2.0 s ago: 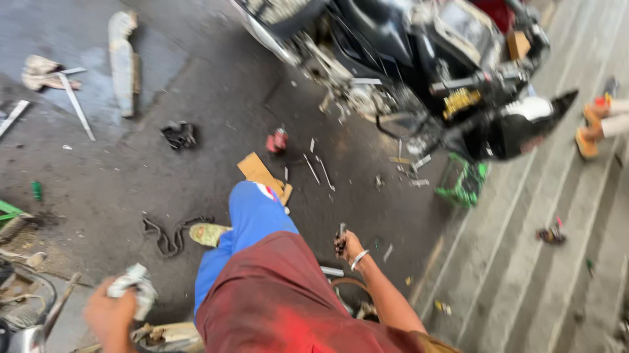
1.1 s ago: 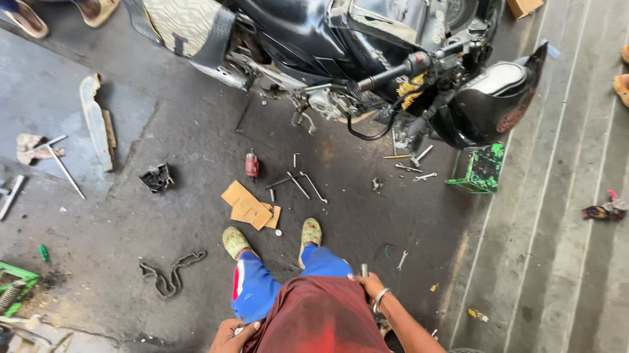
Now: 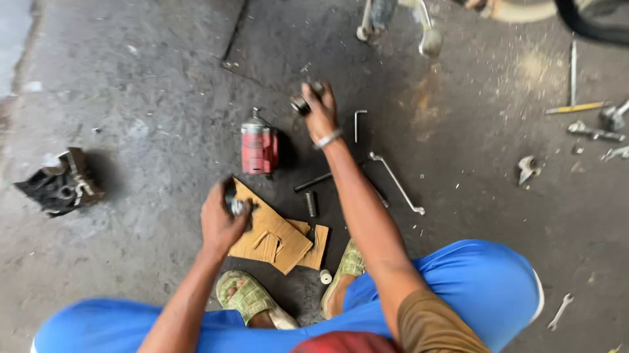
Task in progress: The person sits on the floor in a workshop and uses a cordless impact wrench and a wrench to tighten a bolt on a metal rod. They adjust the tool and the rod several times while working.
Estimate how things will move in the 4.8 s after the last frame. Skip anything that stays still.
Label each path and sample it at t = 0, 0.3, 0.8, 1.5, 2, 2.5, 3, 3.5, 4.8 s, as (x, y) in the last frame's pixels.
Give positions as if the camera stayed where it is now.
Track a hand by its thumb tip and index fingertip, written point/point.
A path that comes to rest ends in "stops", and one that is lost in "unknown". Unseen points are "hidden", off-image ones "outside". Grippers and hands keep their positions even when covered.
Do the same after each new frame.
red cordless impact wrench: (258, 147) (247, 151) (256, 147) (259, 150) (254, 148) (263, 149) (261, 138) (249, 158) (261, 168)
crumpled grey-white rag: (238, 206) (247, 194) (261, 175) (260, 178) (262, 178) (271, 177) (265, 170) (243, 197) (241, 203)
deep steel impact socket: (308, 96) (273, 107) (303, 122) (308, 117) (301, 118) (304, 113) (303, 101) (297, 145) (308, 175)
long dark metal rod (axle bolt): (322, 178) (322, 178) (322, 178) (322, 178) (322, 178) (333, 176) (334, 182) (384, 156) (380, 191)
silver offset ring spanner: (396, 183) (396, 183) (396, 183) (396, 183) (396, 183) (411, 207) (408, 227) (412, 216) (424, 246)
left hand: (250, 205)/(234, 183) (267, 167)/(250, 158) (255, 159)/(261, 137) (256, 160)/(264, 148) (264, 161)/(259, 143) (274, 159)/(265, 150) (273, 151)/(268, 136) (255, 177)/(259, 162) (258, 191)/(268, 177)
right hand: (304, 80)/(308, 78) (260, 97)/(265, 88) (302, 116)/(307, 113) (299, 116)/(305, 103) (300, 123)/(304, 103) (366, 160)/(377, 153) (364, 158)/(371, 171) (452, 169)/(439, 184) (446, 187)/(437, 202)

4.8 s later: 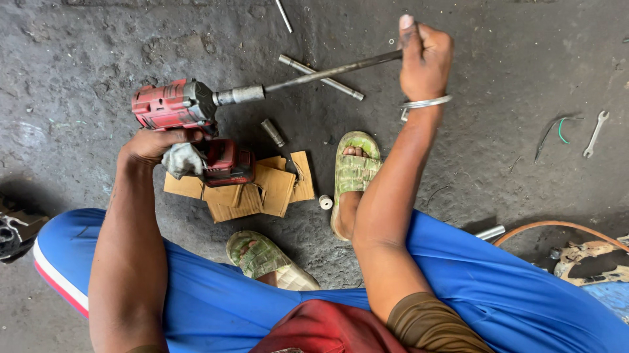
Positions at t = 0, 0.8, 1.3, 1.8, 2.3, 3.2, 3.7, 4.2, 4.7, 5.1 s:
red cordless impact wrench: (175, 108) (179, 108) (196, 106) (191, 119) (193, 120) (197, 109) (212, 111) (217, 117) (222, 119) (228, 119)
crumpled grey-white rag: (183, 160) (200, 136) hidden hidden hidden hidden hidden hidden hidden hidden
deep steel impact socket: (245, 94) (254, 87) (265, 76) (271, 95) (271, 97) (276, 87) (282, 84) (288, 83) (292, 84) (297, 84)
long dark metal rod (axle bolt): (332, 72) (334, 70) (335, 53) (343, 74) (344, 75) (348, 66) (354, 64) (360, 64) stops
silver offset ring spanner: (405, 114) (384, 93) (414, 115) (424, 132) (418, 129) (415, 119) stops
left hand: (195, 138)/(199, 118) (205, 119)/(193, 106) (205, 96)/(185, 102) (207, 113)/(185, 116) (211, 105)/(176, 112) (224, 112)/(178, 115) (223, 111)/(213, 110) (226, 117)/(221, 118) (230, 119)/(226, 122) (231, 123)/(228, 123)
right hand: (407, 20)/(406, 51) (411, 25)/(403, 52) outside/(403, 29) (401, 19)/(410, 55) (400, 22)/(414, 55) outside/(425, 51) outside/(434, 54) outside/(441, 51) outside/(442, 55) outside/(444, 54)

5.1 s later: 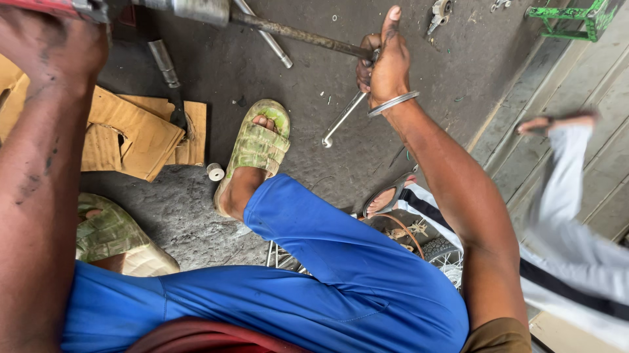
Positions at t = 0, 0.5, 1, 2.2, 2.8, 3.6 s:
red cordless impact wrench: (64, 7) (101, 15) (127, 27) hidden hidden (84, 19)
deep steel impact socket: (200, 9) (206, 13) (218, 18) hidden (201, 24) (191, 22)
long dark metal rod (axle bolt): (303, 36) (307, 36) (309, 35) (303, 37) (299, 47) (294, 50)
silver offset ring spanner: (345, 115) (344, 114) (343, 114) (332, 83) stops
left hand: (68, 15)/(64, 13) (74, 16)/(75, 23) (88, 15)/(92, 26) (102, 31)/(101, 36) (105, 30)/(100, 32) (101, 30)/(91, 28)
right hand: (402, 13)/(379, 65) (405, 13)/(382, 65) (409, 15)/(382, 65) (402, 30)/(368, 64) (410, 42)/(363, 71) (403, 43)/(359, 75)

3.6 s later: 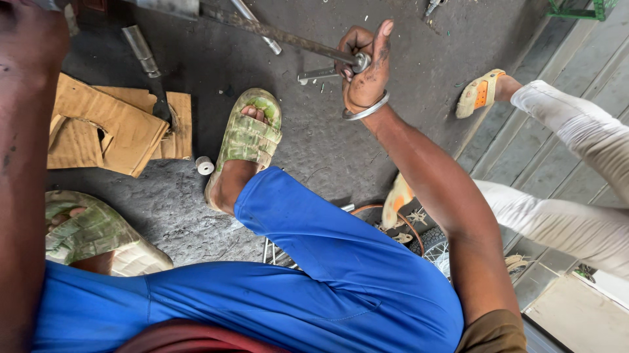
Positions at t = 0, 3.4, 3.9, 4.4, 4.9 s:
red cordless impact wrench: (54, 4) hidden hidden outside outside
deep steel impact socket: (171, 6) hidden hidden (156, 8) (149, 8)
long dark metal rod (axle bolt): (280, 35) (276, 42) (276, 44) (272, 51) (272, 49)
right hand: (396, 26)/(351, 61) (393, 37)/(345, 66) (393, 38)/(344, 66) (397, 64)/(345, 73) (379, 52)/(338, 70)

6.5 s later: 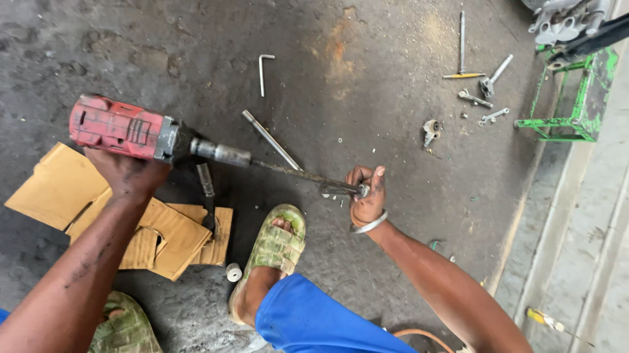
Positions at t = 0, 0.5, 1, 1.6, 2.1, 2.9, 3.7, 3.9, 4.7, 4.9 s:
red cordless impact wrench: (128, 130) (120, 132) (120, 134) (115, 133) (119, 134) (132, 140) (136, 142) stops
deep steel impact socket: (231, 156) (227, 157) (222, 159) (221, 160) (222, 159) (221, 161) (219, 162) stops
long dark metal rod (axle bolt): (307, 176) (305, 177) (303, 180) (302, 179) (302, 179) (303, 183) (300, 182) stops
silver offset ring spanner: (338, 189) (340, 191) (342, 193) (340, 194) (340, 193) (350, 195) (344, 196) (345, 197) stops
left hand: (161, 132)/(143, 128) (156, 142)/(123, 116) (152, 143)/(131, 127) (148, 143)/(136, 136) (156, 144)/(136, 133) (160, 146)/(159, 144) (163, 141)/(169, 143) (168, 141)/(173, 139) stops
right hand: (387, 170)/(360, 191) (387, 170)/(360, 192) (384, 174)/(359, 197) (382, 173)/(358, 197) (388, 175)/(356, 192) (406, 178)/(362, 186) (412, 166)/(372, 181) (411, 163)/(374, 181) (401, 161)/(368, 181) (401, 161)/(369, 182)

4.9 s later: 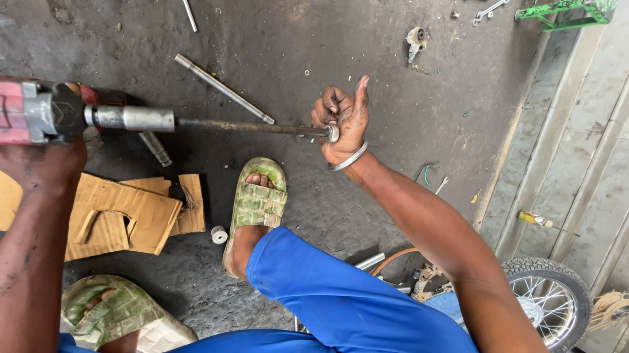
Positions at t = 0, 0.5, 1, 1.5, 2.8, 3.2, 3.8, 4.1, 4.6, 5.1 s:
red cordless impact wrench: (37, 112) (35, 110) (35, 111) (35, 111) (87, 102) (76, 107) (63, 112) (57, 115) (53, 116) (46, 117)
crumpled grey-white rag: (93, 138) (93, 140) (93, 139) (94, 139) hidden hidden hidden (23, 131) (16, 137) (9, 138)
deep steel impact socket: (147, 119) (150, 118) (150, 119) (150, 119) (128, 127) (90, 135) (36, 147) (5, 153) outside outside
long dark metal rod (axle bolt): (254, 127) (255, 128) (255, 129) (255, 127) (247, 136) (243, 157) (240, 176) (214, 182) (201, 195) (183, 219)
silver offset ring spanner: (318, 132) (314, 133) (318, 133) (309, 114) (334, 97) (336, 205) (346, 230) (350, 242) hidden hidden
left hand: (74, 99)/(78, 99) (74, 105)/(84, 104) (75, 100)/(85, 98) (75, 101)/(85, 100) (101, 100)/(102, 100) unknown
right hand: (372, 79)/(338, 111) (370, 77)/(337, 111) (369, 78)/(337, 111) (368, 69)/(341, 105) (379, 84)/(350, 116) (355, 102)/(329, 155) (349, 218)/(323, 183) (337, 227)/(302, 187) (325, 248)/(294, 210) (312, 266)/(281, 244)

